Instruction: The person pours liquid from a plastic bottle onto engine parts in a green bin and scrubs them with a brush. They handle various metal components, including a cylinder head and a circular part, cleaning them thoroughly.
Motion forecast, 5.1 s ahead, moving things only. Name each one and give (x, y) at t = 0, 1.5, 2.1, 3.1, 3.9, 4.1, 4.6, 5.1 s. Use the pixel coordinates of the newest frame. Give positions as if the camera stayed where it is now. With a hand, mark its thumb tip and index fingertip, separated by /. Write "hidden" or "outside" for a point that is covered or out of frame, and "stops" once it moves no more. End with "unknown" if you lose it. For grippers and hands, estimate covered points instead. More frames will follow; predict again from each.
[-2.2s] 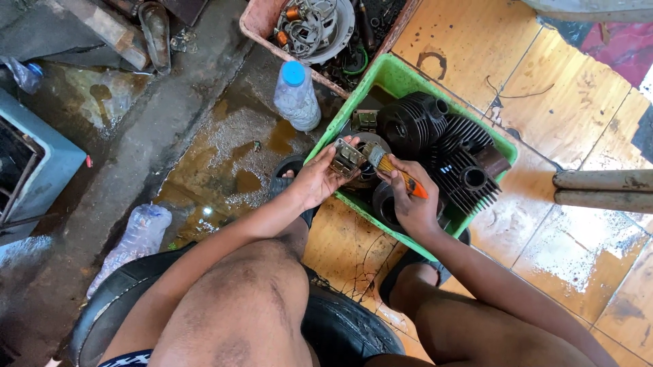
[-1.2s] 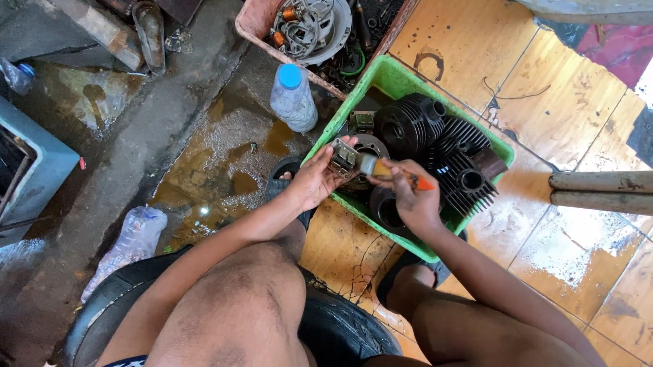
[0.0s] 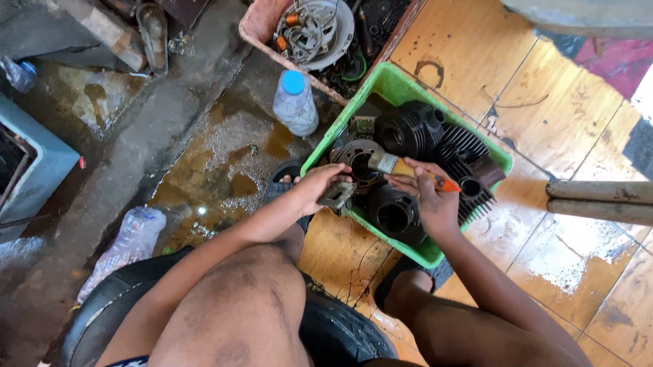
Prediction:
paintbrush with orange-tipped handle: (410, 171) (398, 183) (402, 200) (409, 202) (414, 202) (415, 201) (428, 199) (428, 197)
dark round metal flywheel: (396, 212) (396, 212) (396, 212) (406, 201) (406, 203) (407, 204) (407, 203) (413, 203)
left hand: (319, 169)/(346, 172) (359, 214)/(361, 216) (350, 211)/(358, 217) (356, 205)/(356, 203) (357, 201)/(355, 204) (366, 203)/(363, 205) (361, 216)/(351, 216) (365, 216)/(358, 216)
right hand: (417, 169)/(404, 161) (399, 187)/(391, 175) (380, 226)/(372, 212) (392, 229)/(390, 212) (393, 234)/(392, 212) (391, 231)/(392, 210) (398, 233)/(401, 210) (401, 227)/(405, 206)

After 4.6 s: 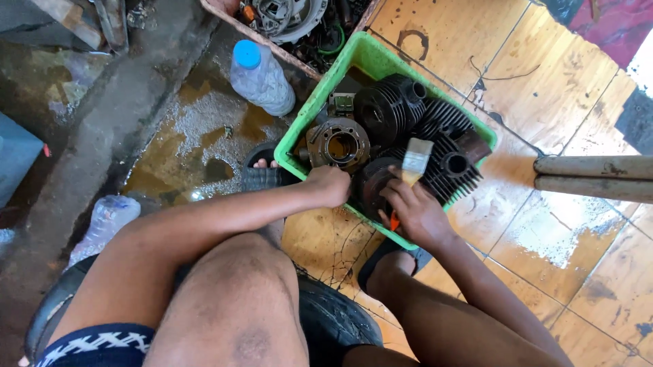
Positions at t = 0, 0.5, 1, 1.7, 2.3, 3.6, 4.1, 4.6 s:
paintbrush with orange-tipped handle: (408, 180) (408, 179) (424, 173) (421, 175) (376, 181) (360, 159) (363, 157) (359, 162)
small square metal reed valve block: hidden hidden hidden (346, 182) (332, 170) (327, 193) (338, 174) (334, 161)
left hand: (345, 199)/(336, 200) (348, 199)/(342, 199) (355, 204)/(346, 200) (338, 181)/(332, 180) (322, 174)/(323, 164) (321, 172)/(335, 180) (329, 164)/(345, 156) (324, 159)/(343, 146)
right hand: (378, 217)/(381, 193) (381, 211)/(384, 189) (392, 205)/(396, 181) (391, 206)/(393, 185) (359, 214)/(357, 191) (332, 182)/(330, 181) (335, 178)/(337, 163) (330, 182)/(328, 173)

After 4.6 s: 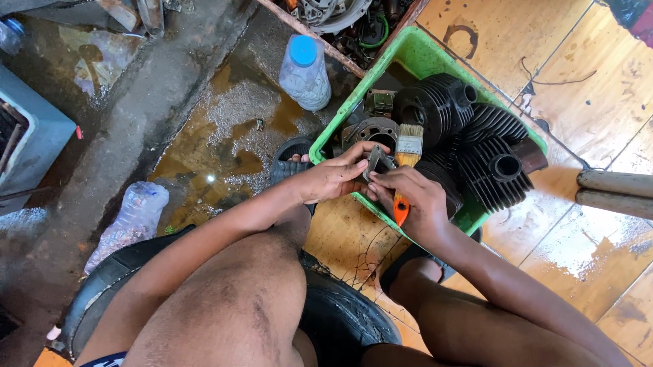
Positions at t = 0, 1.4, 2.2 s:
right hand: (371, 187)/(371, 179) (382, 176)/(384, 180) (368, 188)/(369, 186)

